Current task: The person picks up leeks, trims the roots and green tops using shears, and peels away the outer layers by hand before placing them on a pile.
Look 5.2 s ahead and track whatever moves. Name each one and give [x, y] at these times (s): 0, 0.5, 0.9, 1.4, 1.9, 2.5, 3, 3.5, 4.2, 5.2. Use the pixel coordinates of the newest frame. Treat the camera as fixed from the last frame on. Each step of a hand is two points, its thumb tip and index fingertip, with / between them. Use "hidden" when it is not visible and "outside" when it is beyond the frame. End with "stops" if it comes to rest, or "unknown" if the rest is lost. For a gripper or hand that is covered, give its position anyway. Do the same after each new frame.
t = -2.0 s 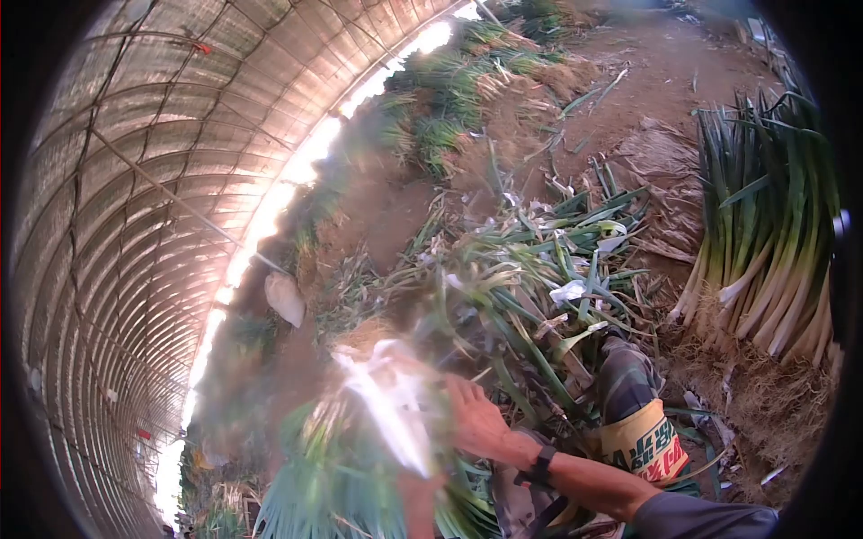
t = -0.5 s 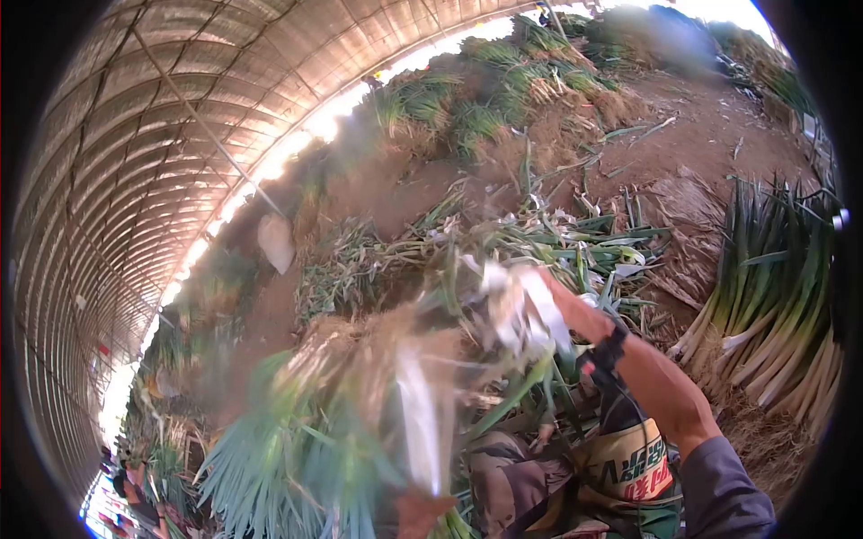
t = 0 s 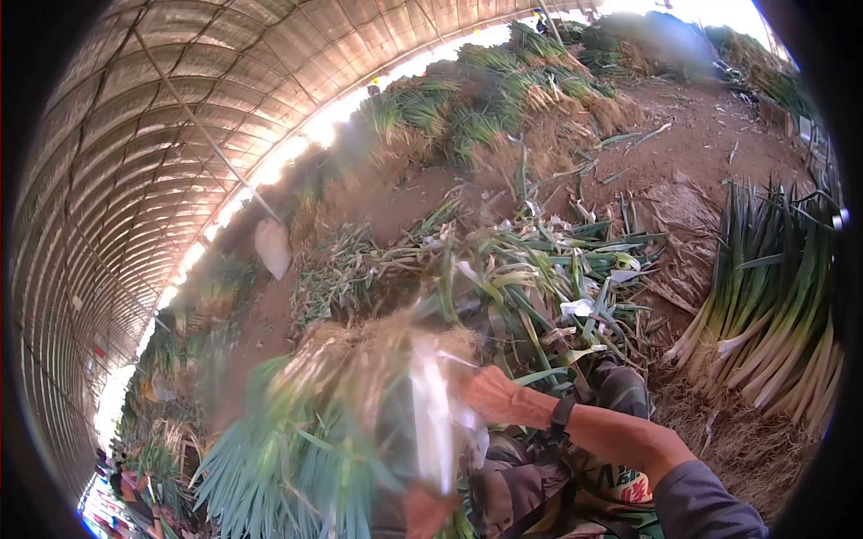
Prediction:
bunch of white-stalked leeks: [433, 458] [449, 460] [458, 461] [473, 467] [475, 470] [492, 471] [483, 479] [435, 477] [477, 489] [481, 490]
handful of leek peelings: hidden [496, 369] [520, 363] [537, 298] [516, 413] [538, 303] [617, 222] [527, 342] [529, 287] [485, 283]
left hand: [454, 495]/[441, 483] [465, 488]/[449, 482] [476, 488]/[446, 472] [487, 494]/[450, 474] [488, 490]/[465, 474] [498, 492]/[468, 471] [485, 510]/[464, 489] [450, 504]/[437, 483] [476, 530]/[461, 509] [487, 515]/[464, 509]
right hand: [468, 402]/[465, 392] [507, 331]/[505, 328] [495, 359]/[481, 349] [515, 296]/[506, 277] [485, 397]/[486, 382] [542, 269]/[540, 263] [625, 197]/[628, 195] [529, 330]/[511, 312] [544, 273]/[541, 268] [474, 421]/[489, 405]

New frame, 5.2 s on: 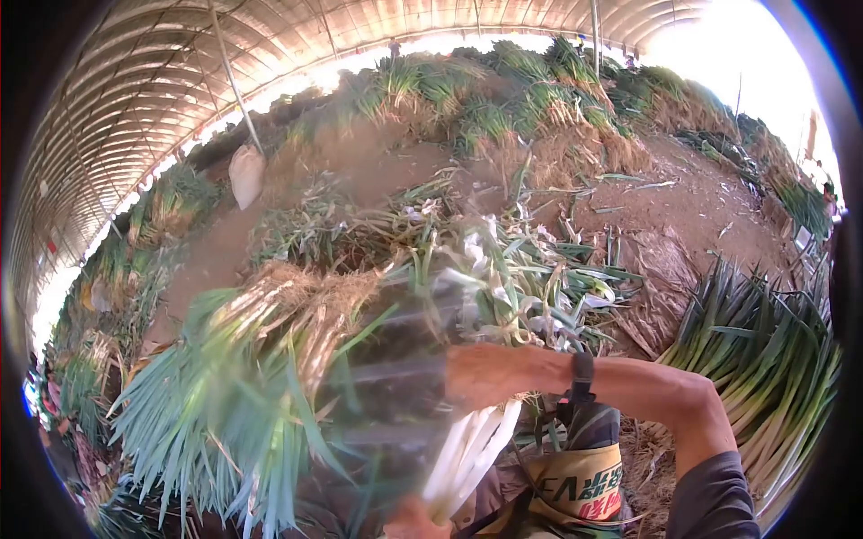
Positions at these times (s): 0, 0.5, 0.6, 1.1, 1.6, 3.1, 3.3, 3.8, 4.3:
bunch of white-stalked leeks: [448, 485] [451, 487] [444, 485] [427, 481] [434, 483] [318, 476] [319, 477] [360, 486] [349, 470]
left hand: [443, 512]/[418, 503] [443, 512]/[415, 498] [440, 512]/[412, 497] [433, 507]/[404, 491] [440, 509]/[410, 489] [341, 501]/[333, 484] [346, 510]/[342, 480] [378, 519]/[383, 499] [364, 501]/[368, 484]
right hand: [461, 409]/[477, 395] [536, 258]/[525, 242] [534, 257]/[522, 232] [472, 437]/[470, 426] [483, 438]/[481, 432] [477, 392]/[468, 354] [425, 426]/[422, 376] [458, 272]/[457, 264] [487, 361]/[481, 352]

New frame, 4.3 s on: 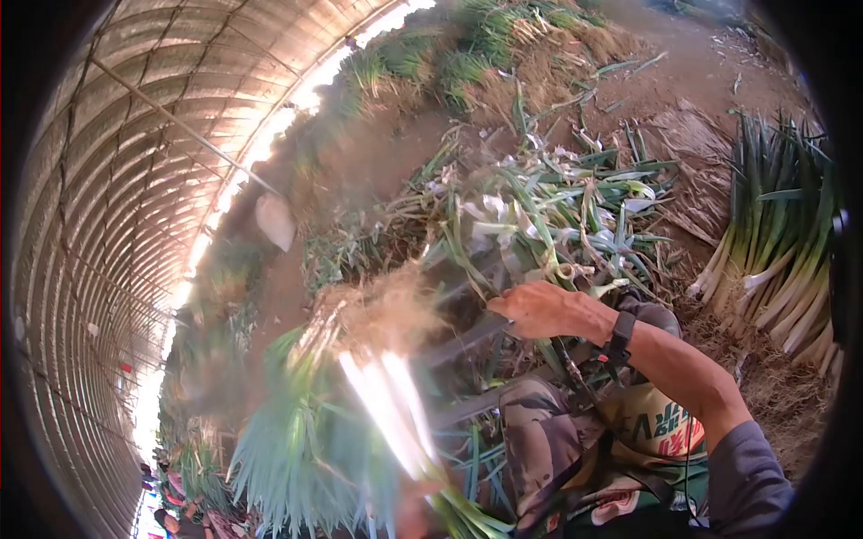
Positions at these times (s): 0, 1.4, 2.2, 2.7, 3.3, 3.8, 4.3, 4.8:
bunch of white-stalked leeks: [418, 458] [396, 480] [471, 468] [481, 465] [488, 461] [486, 461] [475, 456] [476, 454]
left hand: [435, 483]/[440, 465] [472, 415]/[464, 400] [466, 501]/[452, 498] [484, 499]/[472, 495] [487, 500]/[480, 494] [479, 503]/[469, 494] [464, 502]/[457, 492] [481, 481]/[475, 478]
right hand: [517, 319]/[509, 311] [504, 391]/[465, 377] [546, 405]/[526, 399] [547, 409]/[529, 401] [547, 410]/[535, 402] [549, 408]/[537, 401] [562, 403]/[531, 388] [563, 415]/[506, 389]

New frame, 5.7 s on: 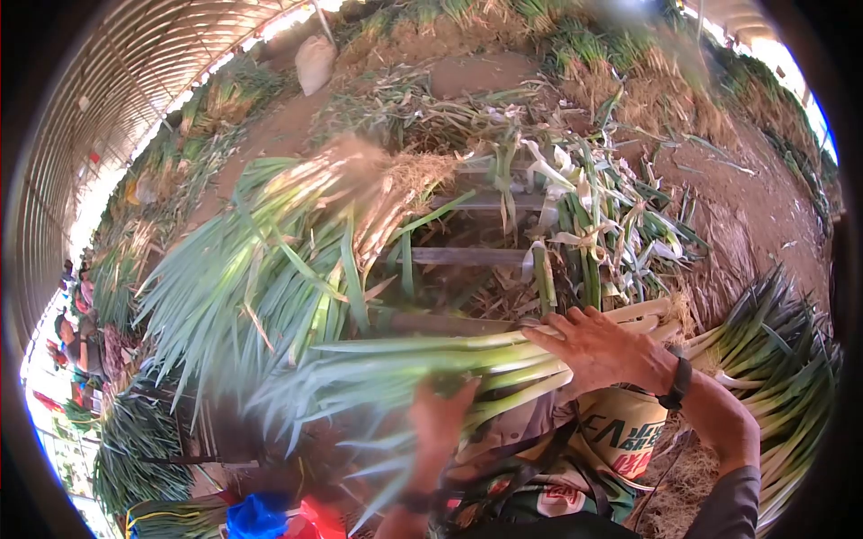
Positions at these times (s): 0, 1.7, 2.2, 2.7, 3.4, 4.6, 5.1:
black-handled shears: hidden hidden hidden hidden [573, 298] [636, 259] [637, 250]

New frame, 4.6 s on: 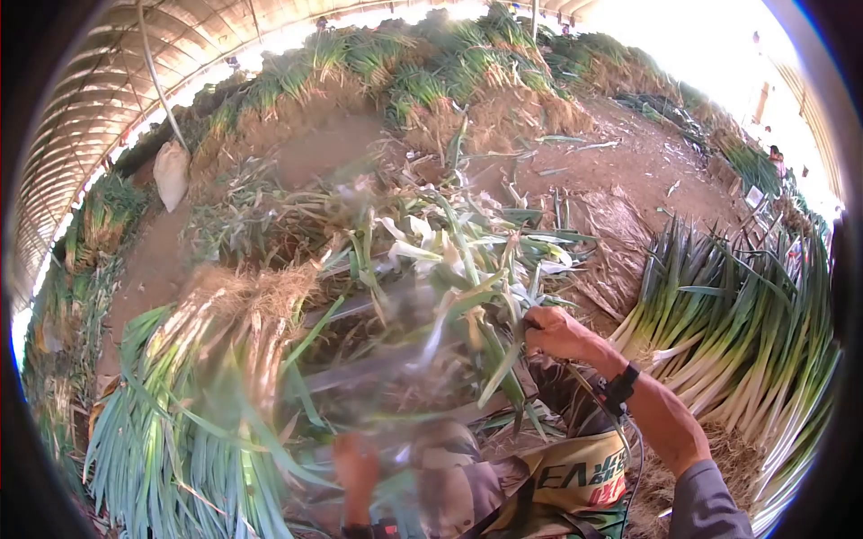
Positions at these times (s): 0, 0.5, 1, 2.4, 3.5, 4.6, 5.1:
black-handled shears: [527, 323] [525, 305] [470, 311] [447, 276] [495, 379] [459, 364] [460, 363]
small bunch of unpeeled leeks: hidden hidden hidden hidden hidden [268, 411] [333, 404]
left hand: [371, 446]/[361, 437] [378, 423]/[371, 423] [375, 422]/[370, 424] [372, 420]/[369, 420] [372, 420]/[365, 420] [288, 421]/[254, 413] [348, 421]/[322, 400]
right hand: [526, 336]/[523, 334] [539, 314]/[539, 308] [491, 322]/[486, 315] [460, 281]/[457, 267] [509, 393]/[503, 382] [492, 403]/[472, 377] [485, 413]/[464, 383]

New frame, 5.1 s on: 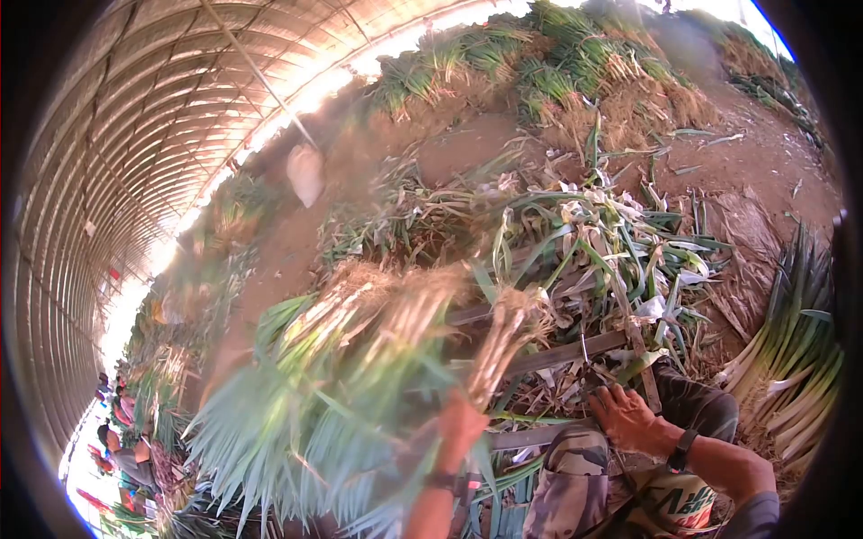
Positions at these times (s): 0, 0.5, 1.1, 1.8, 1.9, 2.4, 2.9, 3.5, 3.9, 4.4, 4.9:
black-handled shears: [596, 375] [597, 366] [606, 364] [602, 393] [600, 395] [593, 404] [591, 407] [586, 411] [583, 387] [573, 361] [570, 349]
small bunch of unpeeled leeks: [469, 402] [522, 364] [529, 358] [526, 368] [531, 368] [544, 358] stops
single unpeeled leek: hidden hidden hidden hidden hidden [547, 382] [546, 384] [547, 381] [545, 370] [546, 362] [549, 361]
left hand: [479, 418]/[458, 395] [527, 348]/[491, 320] [520, 367]/[514, 334] [447, 340]/[433, 336] [512, 366]/[497, 350] [559, 415]/[557, 396] [566, 418]/[565, 403] [571, 421]/[579, 397] [541, 394]/[537, 377] [542, 381]/[534, 378] [547, 381]/[535, 376]
right hand: [609, 427]/[597, 395] [618, 430]/[606, 384] [615, 422]/[620, 376] [606, 429]/[610, 394] [601, 433]/[606, 395] [594, 442]/[599, 409] [589, 442]/[609, 418] [583, 440]/[603, 414] [582, 416]/[597, 387] [582, 375]/[594, 358] [573, 369]/[587, 342]

